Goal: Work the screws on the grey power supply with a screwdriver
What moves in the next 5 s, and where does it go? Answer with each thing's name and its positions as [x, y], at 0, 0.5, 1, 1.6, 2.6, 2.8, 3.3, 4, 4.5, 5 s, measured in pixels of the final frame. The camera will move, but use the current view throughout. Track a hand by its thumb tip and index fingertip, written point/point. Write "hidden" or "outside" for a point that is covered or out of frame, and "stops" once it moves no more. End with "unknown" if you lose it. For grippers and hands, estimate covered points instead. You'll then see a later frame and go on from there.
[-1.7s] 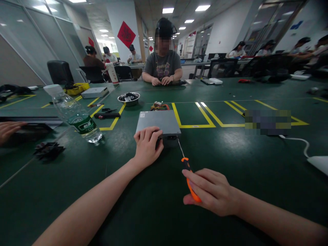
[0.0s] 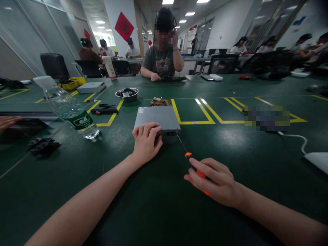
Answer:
orange and black screwdriver: [192, 161] [190, 161] [192, 161] [193, 161] [192, 159] [191, 159] [189, 161] [179, 160] [170, 151] [176, 148]
right hand: [191, 176]/[187, 176] [190, 185]/[185, 177] [192, 175]/[188, 171] [194, 178]/[188, 173] [197, 174]/[192, 171] [195, 175]/[189, 171] [194, 181]/[187, 178] [185, 178]/[177, 175] [174, 175]/[171, 174] [180, 165]/[178, 163]

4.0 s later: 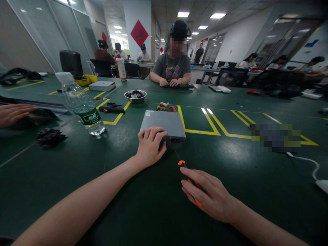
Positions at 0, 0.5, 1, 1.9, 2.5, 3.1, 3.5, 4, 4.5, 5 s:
orange and black screwdriver: [184, 169] [179, 159] [185, 157] [177, 174] [177, 170] [178, 172] [179, 171] [182, 170] [181, 170] [178, 171]
right hand: [190, 189]/[182, 185] [180, 185]/[178, 183] [188, 175]/[186, 173] [177, 201]/[170, 191] [185, 194]/[173, 184] [182, 194]/[172, 186] [183, 191]/[174, 184] [183, 190]/[176, 183] [181, 191]/[177, 182] [182, 192]/[172, 184]

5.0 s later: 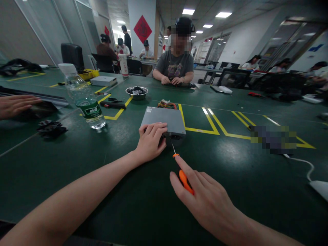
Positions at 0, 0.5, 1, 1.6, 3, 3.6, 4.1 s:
orange and black screwdriver: [178, 163] [178, 163] [179, 161] [181, 162] [180, 162] [194, 160] [194, 157]
right hand: [182, 182]/[172, 175] [185, 182]/[174, 174] [183, 182]/[177, 174] [183, 182]/[176, 173] [184, 181]/[180, 174] [196, 179]/[193, 171] [196, 174]/[194, 169]

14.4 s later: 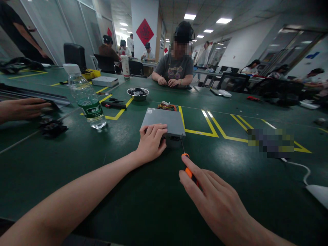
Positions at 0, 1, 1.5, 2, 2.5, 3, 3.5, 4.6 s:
orange and black screwdriver: [187, 164] [178, 165] [177, 164] [179, 158] [174, 164] [170, 164] [173, 163] [180, 161]
right hand: [192, 182]/[181, 176] [182, 188]/[173, 183] [180, 185]/[173, 180] [185, 179]/[175, 173] [177, 192]/[165, 177] [173, 198]/[160, 183] [176, 196]/[165, 185] [181, 181]/[175, 174]

